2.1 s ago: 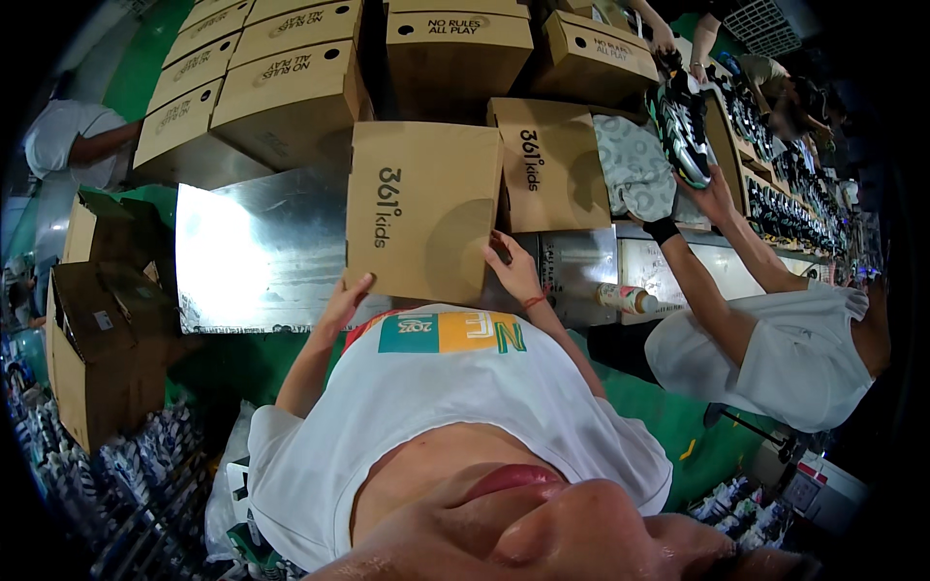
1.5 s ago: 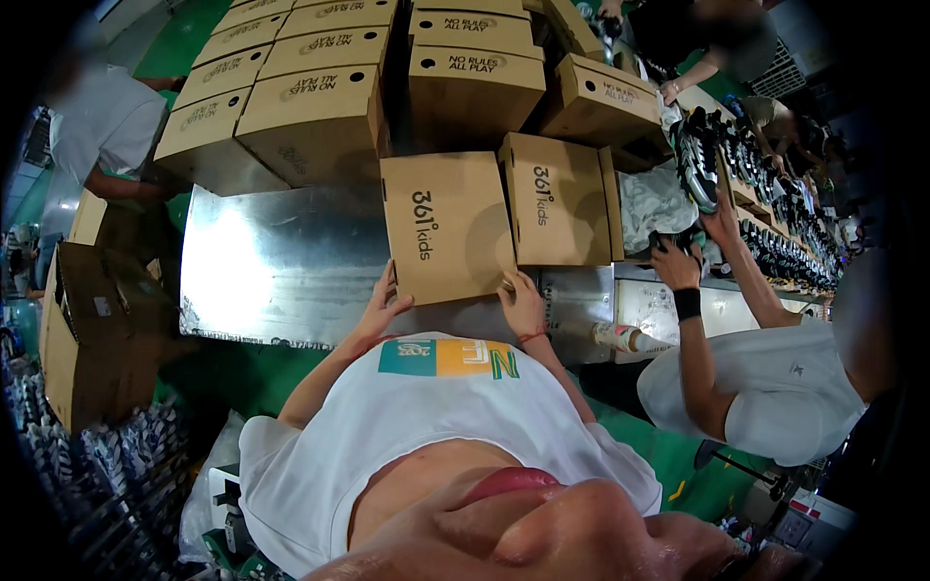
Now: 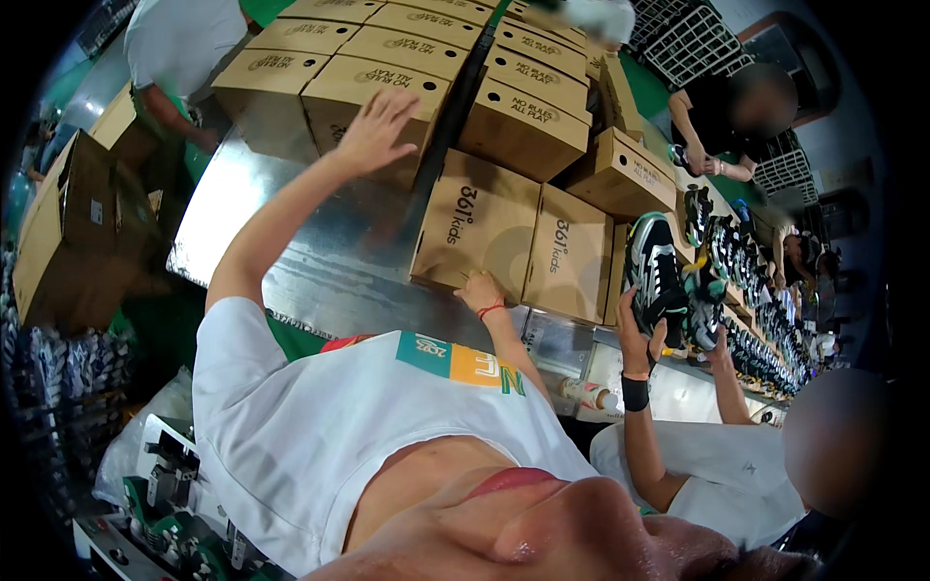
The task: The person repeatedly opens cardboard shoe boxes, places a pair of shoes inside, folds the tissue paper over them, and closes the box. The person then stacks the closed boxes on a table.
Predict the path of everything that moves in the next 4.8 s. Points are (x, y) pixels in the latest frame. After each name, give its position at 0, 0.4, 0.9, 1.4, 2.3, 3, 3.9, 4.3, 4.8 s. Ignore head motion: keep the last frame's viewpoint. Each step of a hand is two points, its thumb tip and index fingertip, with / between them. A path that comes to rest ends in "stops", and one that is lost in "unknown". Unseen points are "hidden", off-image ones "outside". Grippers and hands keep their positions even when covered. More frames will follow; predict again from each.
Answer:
brown 361 kids shoe box: (371, 123) (373, 130) (364, 211) (390, 208) (377, 177) (373, 203) stops
brown 361 kids shoe box: (523, 131) (523, 131) (523, 131) (523, 131) (523, 131) (523, 131) (519, 131) (499, 111) (418, 195)
left hand: (411, 145)/(416, 102) (377, 135)/(410, 93) (315, 233)/(304, 219) (457, 300)/(475, 241) (396, 259)/(345, 219) (321, 216)/(319, 209) (325, 217)/(323, 210) (319, 212)/(316, 205) (334, 181)/(332, 180)
right hand: (454, 296)/(468, 283) (455, 295)/(470, 285) (456, 294)/(467, 292) (567, 161)/(547, 165) (561, 188)/(557, 185) (498, 224)/(511, 205) (530, 140)/(518, 90) (664, 130)/(635, 97) (469, 264)/(457, 263)

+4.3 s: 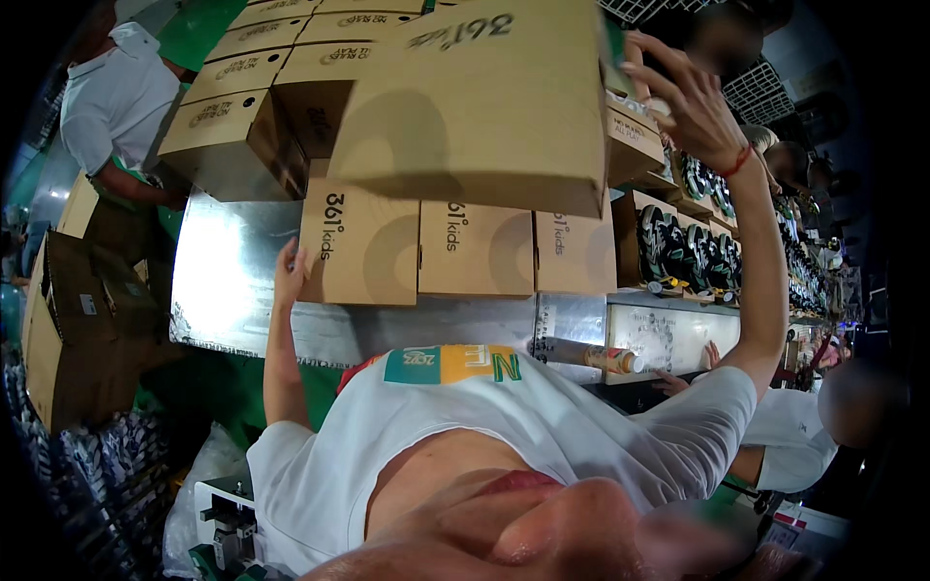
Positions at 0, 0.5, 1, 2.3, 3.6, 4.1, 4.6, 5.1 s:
brown 361 kids shoe box: (477, 250) (477, 250) hidden (496, 231) (561, 231) stops
brown 361 kids shoe box: (360, 247) (360, 247) (360, 247) (325, 286) (462, 224) stops
brown 361 kids shoe box: (472, 109) (404, 210) (450, 243) (391, 204) (499, 208) (320, 223) (350, 231) (348, 239)
brown 361 kids shoe box: (497, 73) (497, 73) (497, 73) (497, 73) (497, 73) (497, 73) (472, 85) (472, 89)
left hand: (303, 248)/(299, 240) (310, 219)/(307, 215) (537, 351)/(575, 308) (305, 232)/(309, 218) (424, 205)/(431, 206) (235, 269)/(264, 262) (304, 249)/(300, 236) (308, 247)/(305, 236)
right hand: (662, 96)/(628, 66) (473, 269)/(460, 270) (701, 202)/(672, 193) (510, 281)/(494, 296) (546, 264)/(547, 253) (426, 238)/(422, 227) (472, 81)/(489, 37) (487, 99)/(473, 48)

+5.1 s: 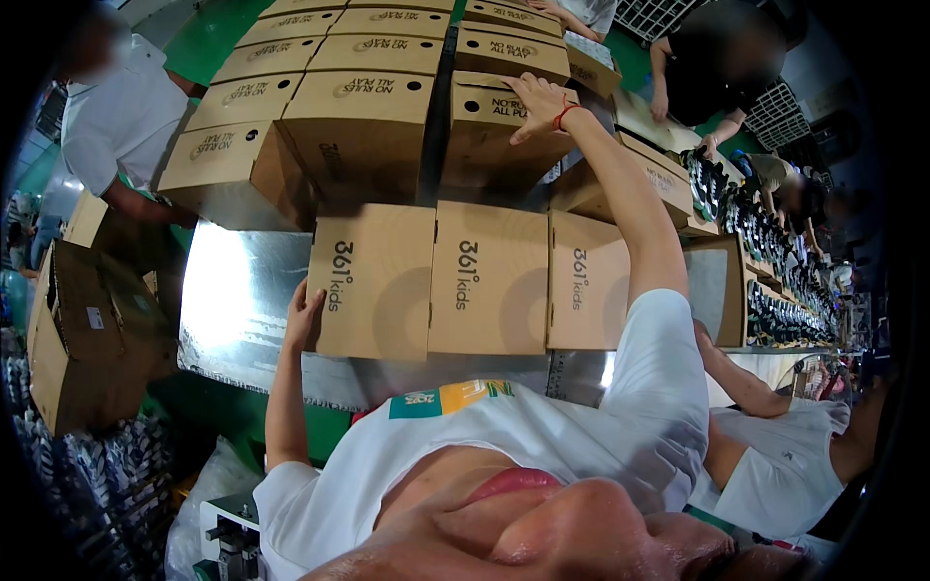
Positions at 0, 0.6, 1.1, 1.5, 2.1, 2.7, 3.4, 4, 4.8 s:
brown 361 kids shoe box: (586, 279) (586, 279) (586, 279) (586, 279) (586, 279) (586, 279) (586, 279) (626, 285) (655, 297)
brown 361 kids shoe box: (371, 280) (371, 280) (371, 280) (371, 280) (371, 280) (371, 280) (357, 323) (405, 288) (425, 273)
brown 361 kids shoe box: (506, 131) (543, 149) (468, 273) (470, 246) (520, 285) (513, 277) (526, 249) stops
left hand: (321, 290)/(319, 276) (302, 295)/(289, 284) (350, 255)/(354, 244) (380, 304)/(367, 255) (590, 394)/(604, 387) (583, 396)/(603, 386) (306, 280)/(315, 275) (374, 273)/(370, 255) (397, 273)/(386, 253)
right hand: (519, 137)/(507, 79) (607, 166)/(549, 131) (602, 336)/(595, 334) (542, 310)/(533, 312) (689, 239)/(673, 242) (659, 234)/(660, 242) (525, 336)/(512, 355) (606, 323)/(607, 333) (646, 185)/(633, 133)

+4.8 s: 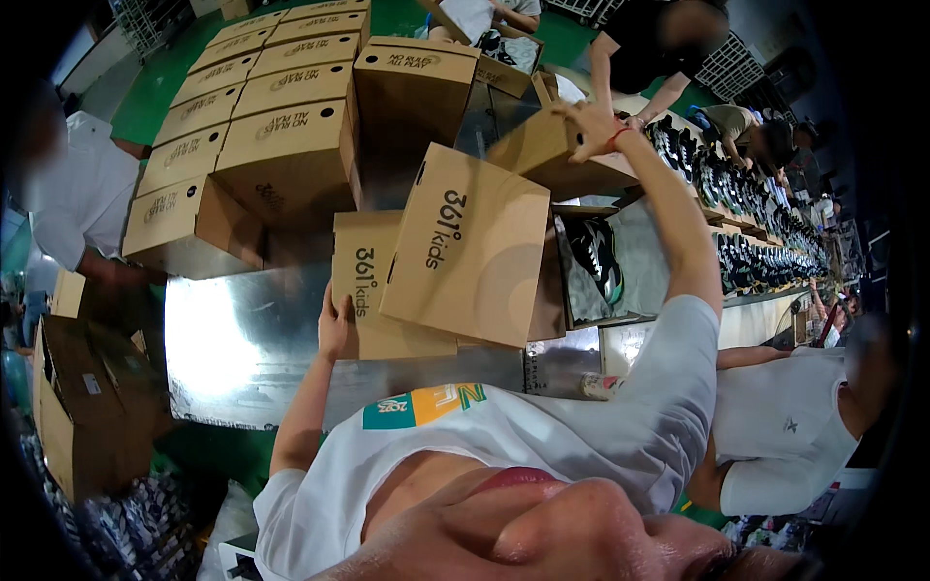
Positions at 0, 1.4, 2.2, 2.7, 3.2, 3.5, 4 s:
brown 361 kids shoe box: (372, 290) (397, 289) stops
brown 361 kids shoe box: (465, 244) (476, 290) (435, 309) (435, 309) (435, 309) (435, 309) (509, 248)
brown 361 kids shoe box: (559, 153) (274, 362) (309, 313) (309, 344) (328, 324) (299, 312) (320, 292)
left hand: (348, 295)/(336, 278) (265, 432)/(274, 408) (315, 368)/(299, 372) (431, 372)/(422, 368) (439, 369)/(429, 363) (345, 362)/(296, 360) (286, 348)/(270, 335)
right hand: (577, 157)/(554, 107) (417, 291)/(419, 276) (442, 277)/(449, 273) (424, 195)/(429, 211) (427, 207)/(440, 210) (482, 241)/(472, 245) (547, 313)/(523, 324)

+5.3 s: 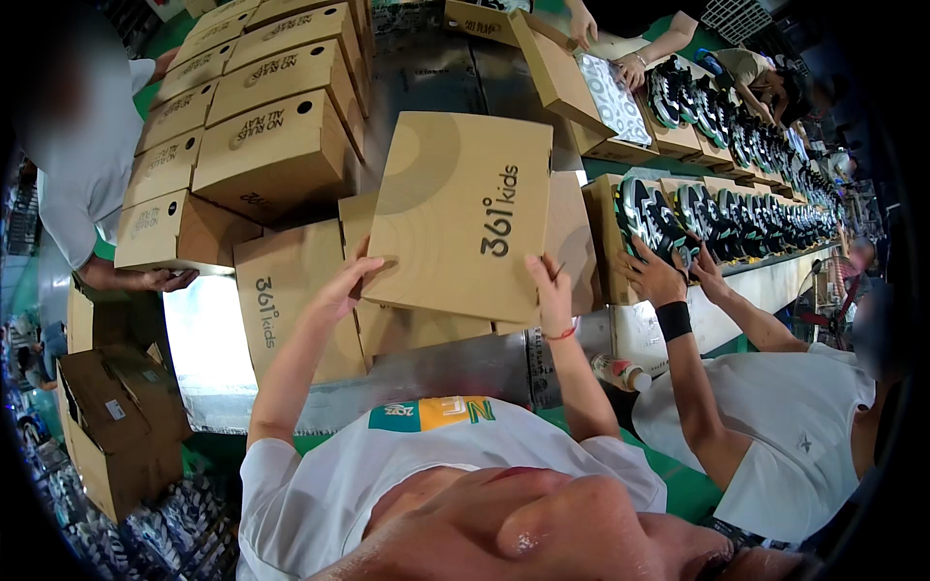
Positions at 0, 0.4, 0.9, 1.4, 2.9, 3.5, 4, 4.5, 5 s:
brown 361 kids shoe box: (458, 215) (477, 146) (476, 129) (539, 120) (531, 129) (530, 133) (536, 109) (482, 137) (474, 141)
brown 361 kids shoe box: (589, 90) (589, 90) (589, 90) (589, 90) (589, 90) (589, 90) (589, 90) (453, 19) (496, 37)
left hand: (382, 259)/(383, 236) (418, 193)/(403, 173) (422, 159)/(411, 144) (470, 149)/(462, 143) (400, 236)/(387, 204) (505, 148)/(487, 145) (496, 124)/(480, 104) (432, 165)/(416, 150) (425, 171)/(413, 153)
right hand: (531, 261)/(532, 247) (555, 137)/(543, 141) (589, 107)/(577, 102) (622, 153)/(611, 144) (574, 156)/(592, 165) (577, 154)/(588, 173) (609, 110)/(615, 115) (433, 31)/(445, 9) (511, 30)/(535, 31)

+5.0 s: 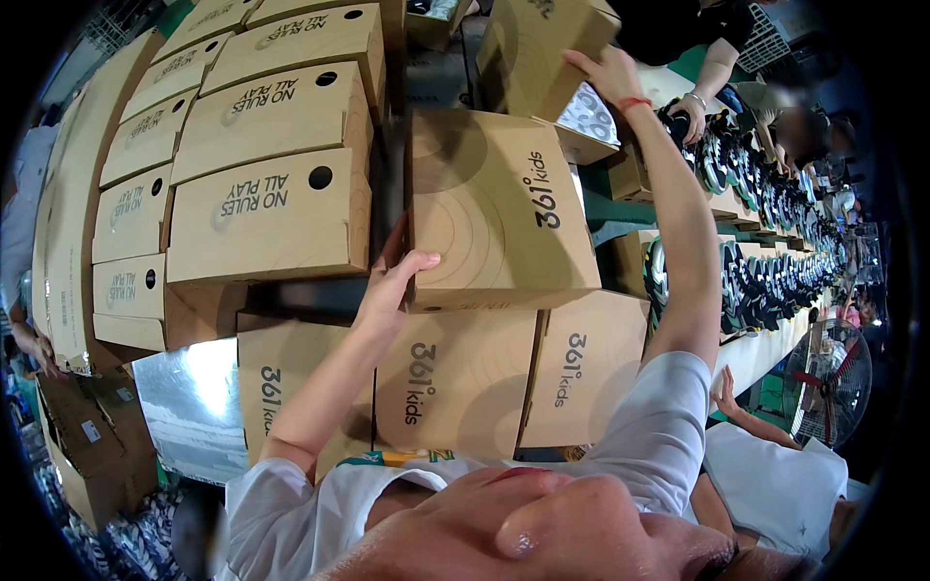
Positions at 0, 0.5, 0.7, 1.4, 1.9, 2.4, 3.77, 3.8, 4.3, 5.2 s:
brown 361 kids shoe box: (584, 370) (584, 370) (584, 370) (584, 391) (615, 392) (615, 392) hidden hidden hidden hidden
brown 361 kids shoe box: (450, 381) (450, 381) (450, 381) (450, 381) (450, 381) (523, 354) outside stops
brown 361 kids shoe box: (497, 208) (492, 201) (509, 148) (508, 176) (508, 176) (508, 176) hidden hidden hidden hidden
brown 361 kids shoe box: (298, 389) (298, 389) (298, 389) (307, 399) (327, 391) (384, 411) outside outside outside hidden
brown 361 kids shoe box: (549, 65) (618, 109) (637, 110) hidden hidden hidden hidden hidden hidden hidden
brown 361 kids shoe box: hidden hidden hidden hidden hidden hidden (212, 571) (208, 568) (265, 409) (321, 425)
left hand: (430, 258)/(415, 217) (435, 234)/(429, 217) (465, 179)/(454, 158) (260, 414)/(231, 400) (284, 407)/(278, 393) (349, 407)/(335, 389) (266, 389)/(299, 369) (252, 411)/(278, 388) (230, 479)/(249, 459) (447, 492)/(447, 486)
right hand: (561, 54)/(587, 58) (639, 141)/(655, 156) (656, 167)/(656, 170) (520, 427)/(516, 431) (540, 402)/(537, 398) (507, 400)/(502, 400) unknown

